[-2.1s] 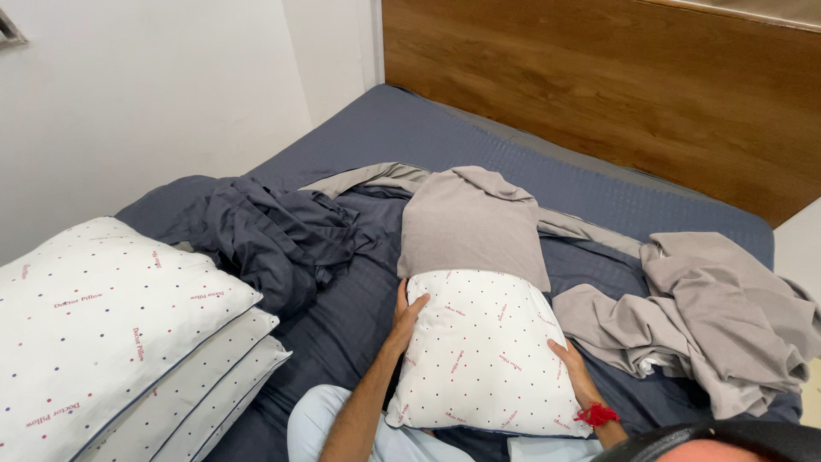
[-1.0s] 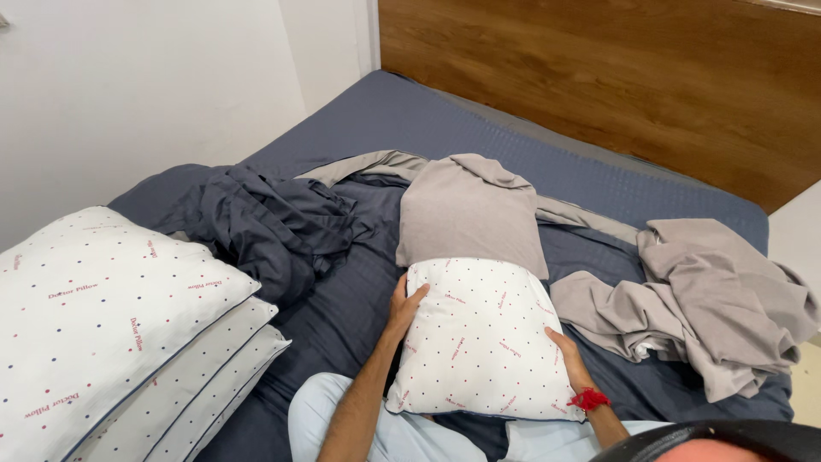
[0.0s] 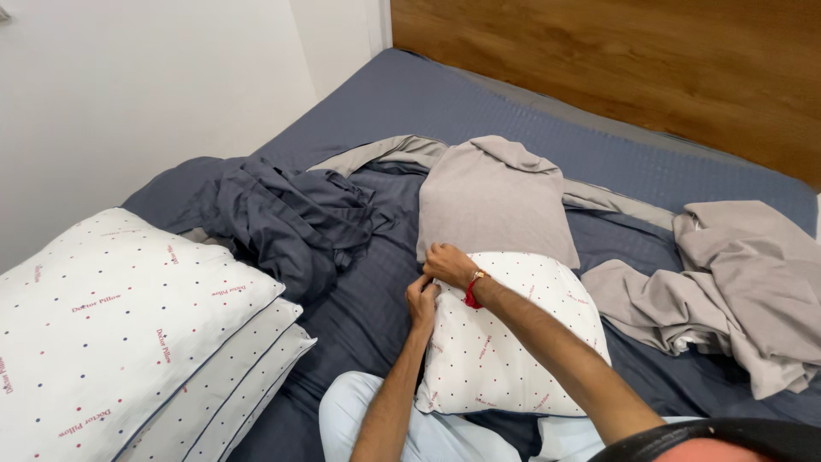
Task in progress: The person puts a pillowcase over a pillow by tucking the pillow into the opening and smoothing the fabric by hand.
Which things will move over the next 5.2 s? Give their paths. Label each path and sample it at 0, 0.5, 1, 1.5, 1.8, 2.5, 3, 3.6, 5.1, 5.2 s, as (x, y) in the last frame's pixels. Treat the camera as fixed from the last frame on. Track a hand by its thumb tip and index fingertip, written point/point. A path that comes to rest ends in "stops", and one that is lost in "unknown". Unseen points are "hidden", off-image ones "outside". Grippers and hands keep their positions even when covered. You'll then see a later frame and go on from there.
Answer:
left hand: (435, 284)/(436, 273) (472, 267)/(471, 256) (484, 268)/(486, 264) (517, 271)/(522, 270) (545, 271)/(549, 271) (506, 263)/(510, 258) (470, 265)/(478, 260) (431, 271)/(428, 260) (446, 290)/(443, 269) (445, 292)/(445, 276)
right hand: (437, 267)/(441, 266) (502, 264)/(494, 255) (546, 262)/(546, 255) (565, 271)/(570, 267) (568, 277)/(570, 270) (560, 270)/(557, 261) (518, 269)/(517, 263) (480, 272)/(479, 267) (459, 273)/(458, 273) (459, 278)/(457, 277)

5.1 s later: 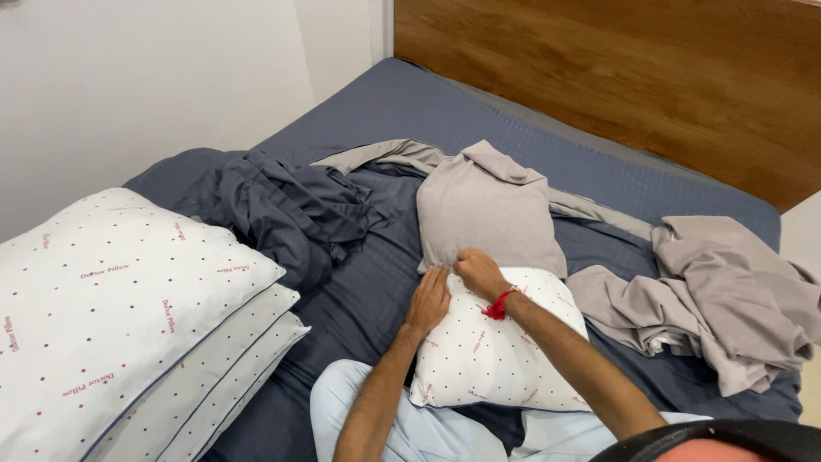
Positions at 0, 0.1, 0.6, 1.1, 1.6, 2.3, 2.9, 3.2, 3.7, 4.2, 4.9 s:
white dotted pillow: (498, 334) (502, 336) (503, 338) (511, 338) (516, 338) (515, 338) (504, 341) (501, 341) (502, 340) (529, 286) (507, 311)
grey pillowcase: (486, 212) (489, 211) (497, 214) (500, 216) (506, 216) (504, 214) (500, 216) (499, 216) (507, 221) (525, 163) (483, 197)
left hand: (447, 287)/(445, 266) (446, 288)/(447, 273) (462, 276)/(463, 270) (484, 275)/(488, 270) (512, 278)/(515, 275) (533, 278)/(533, 278) (548, 292)/(555, 290) (558, 292)/(564, 291) (445, 273)/(449, 278) (590, 281)/(584, 258) (452, 285)/(431, 276)
right hand: (460, 271)/(459, 271) (461, 276)/(458, 275) (489, 275)/(488, 272) (528, 279)/(525, 274) (550, 283)/(547, 275) (564, 287)/(568, 277) (569, 296)/(566, 288) (563, 296)/(561, 286) (553, 320)/(564, 298) (515, 328)/(508, 316) (546, 242)/(549, 228)

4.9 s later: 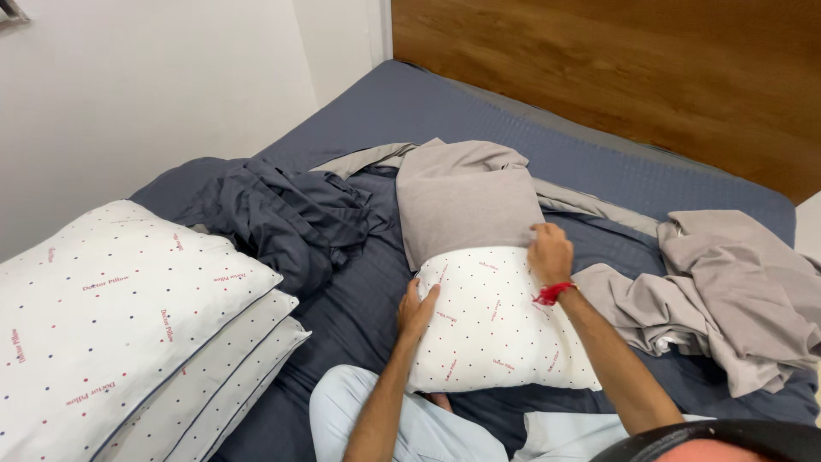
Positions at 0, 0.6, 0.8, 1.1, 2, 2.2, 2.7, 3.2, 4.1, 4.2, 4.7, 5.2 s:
white dotted pillow: (494, 313) (495, 316) (499, 316) (495, 321) (496, 329) (497, 331) (495, 326) (499, 329) (503, 335) (499, 332) (507, 336) (504, 329)
grey pillowcase: (467, 199) (467, 203) (475, 202) (484, 206) (479, 210) (475, 209) (476, 209) (481, 212) (487, 212) stops
left hand: (438, 288)/(418, 280) (437, 290)/(422, 272) (437, 292)/(425, 273) (438, 287)/(429, 271) (435, 292)/(424, 275) (434, 295)/(430, 279) (433, 294)/(430, 283) (435, 298)/(433, 283) (472, 273)/(475, 267) (474, 269)/(477, 266) (492, 276)/(493, 266) (509, 272)/(512, 263)
right hand: (530, 243)/(533, 229) (547, 245)/(550, 249) (554, 243)/(553, 243) (563, 261)/(561, 263) (563, 274)/(561, 285) (548, 254)/(552, 238) (432, 265)/(432, 266) (439, 271)/(436, 271) (514, 274)/(515, 268) (517, 273)/(518, 269) (538, 275)/(538, 267) (559, 267)/(564, 263)

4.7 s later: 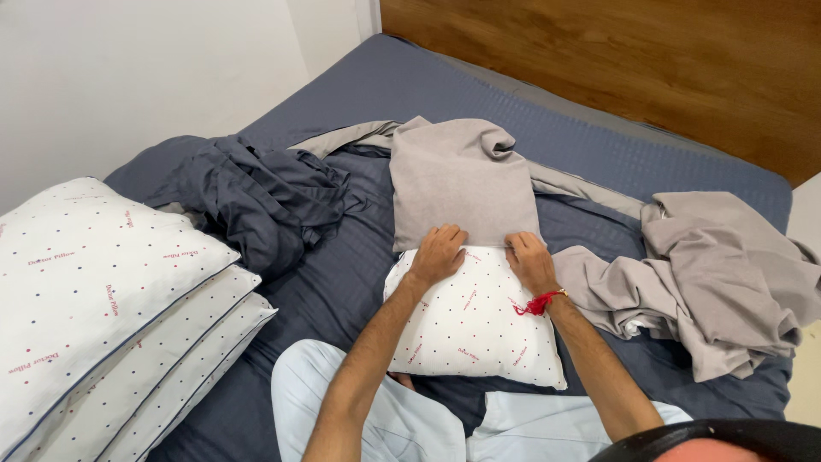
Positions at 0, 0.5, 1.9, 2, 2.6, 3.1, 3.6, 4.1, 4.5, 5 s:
left hand: (462, 251)/(463, 241) (480, 247)/(484, 238) (533, 265)/(534, 263) (534, 265)/(535, 263) (527, 283)/(530, 280) (504, 275)/(505, 250) (441, 255)/(427, 232) (411, 267)/(412, 260) (397, 261)/(405, 259) (408, 261)/(405, 261)
right hand: (510, 250)/(509, 242) (535, 243)/(541, 239) (540, 268)/(539, 256) (541, 268)/(541, 253) (540, 274)/(536, 261) (537, 264)/(532, 253) (516, 255)/(504, 241) (414, 241)/(414, 242) (409, 242)/(408, 242) (422, 246)/(421, 246)

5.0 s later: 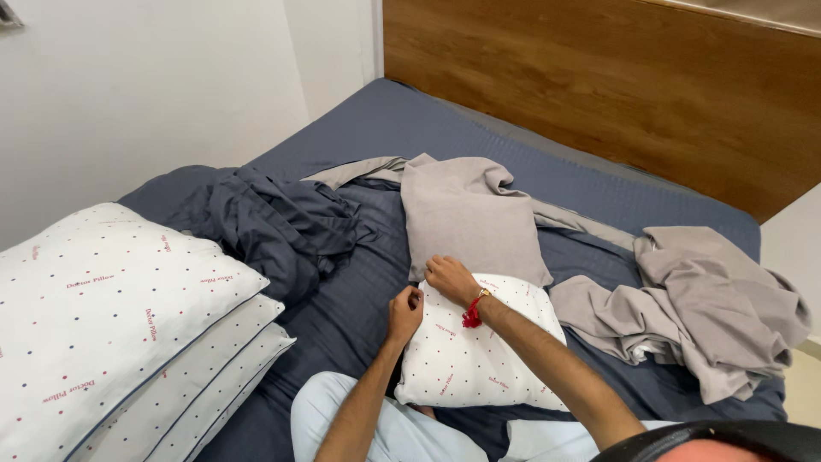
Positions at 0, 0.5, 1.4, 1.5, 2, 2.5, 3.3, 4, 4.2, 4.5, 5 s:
white dotted pillow: (485, 338) (480, 340) (492, 344) (494, 343) (493, 341) (488, 344) (483, 345) (497, 342) (491, 341) (485, 346) (516, 302)
grey pillowcase: (470, 219) (472, 222) (480, 227) (480, 227) (477, 222) (476, 226) (480, 222) (480, 220) (476, 219) (475, 225) (468, 189)
left hand: (423, 295)/(419, 295) (426, 280)/(432, 275) (445, 285)/(448, 277) (468, 283)/(469, 271) (471, 288)/(470, 269) (536, 290)/(535, 289) (538, 298)/(543, 297) (479, 283)/(484, 274) (453, 280)/(450, 272) (449, 288)/(446, 286) (478, 265)/(491, 237)
right hand: (437, 279)/(436, 280) (458, 280)/(457, 279) (515, 287)/(512, 280) (532, 285)/(532, 278) (543, 283)/(544, 274) (546, 295)/(545, 283) (553, 301)/(547, 293) (522, 284)/(522, 280) (505, 286)/(503, 275) (496, 288)/(490, 281) (508, 296)/(501, 286)

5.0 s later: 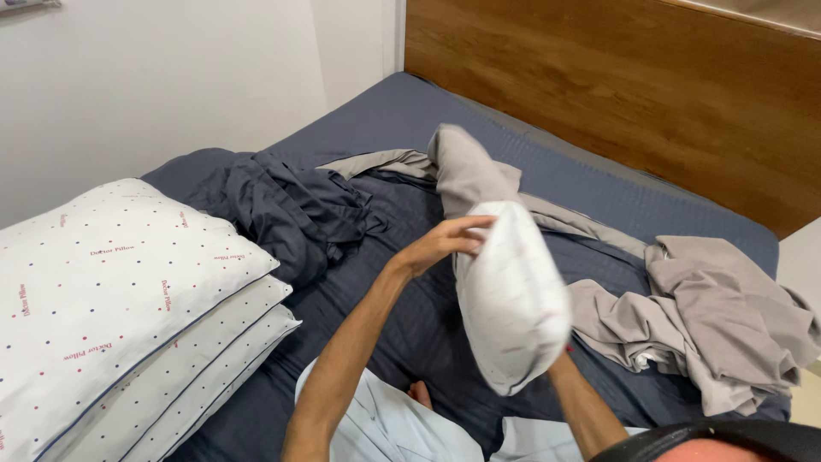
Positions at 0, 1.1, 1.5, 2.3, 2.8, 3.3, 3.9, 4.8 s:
white dotted pillow: (511, 290) (484, 300) (481, 306) (481, 311) (479, 308) (483, 309) (478, 309) (469, 315)
grey pillowcase: (472, 176) (461, 197) (462, 199) (469, 199) (471, 197) (470, 196) (464, 203) (465, 202)
left hand: (473, 249)/(489, 223) (416, 279)/(424, 268) (412, 269)/(410, 261) (442, 268)/(441, 263) (460, 261)/(462, 255) (477, 264)/(477, 255) (496, 261)/(497, 255) (517, 275)/(523, 278)
right hand: (505, 285)/(499, 276) (423, 257)/(424, 258) (439, 257)/(433, 257) (456, 262)/(456, 259) (485, 257)/(481, 251) (509, 253)/(510, 245) (526, 261)/(526, 253) (534, 280)/(532, 273)

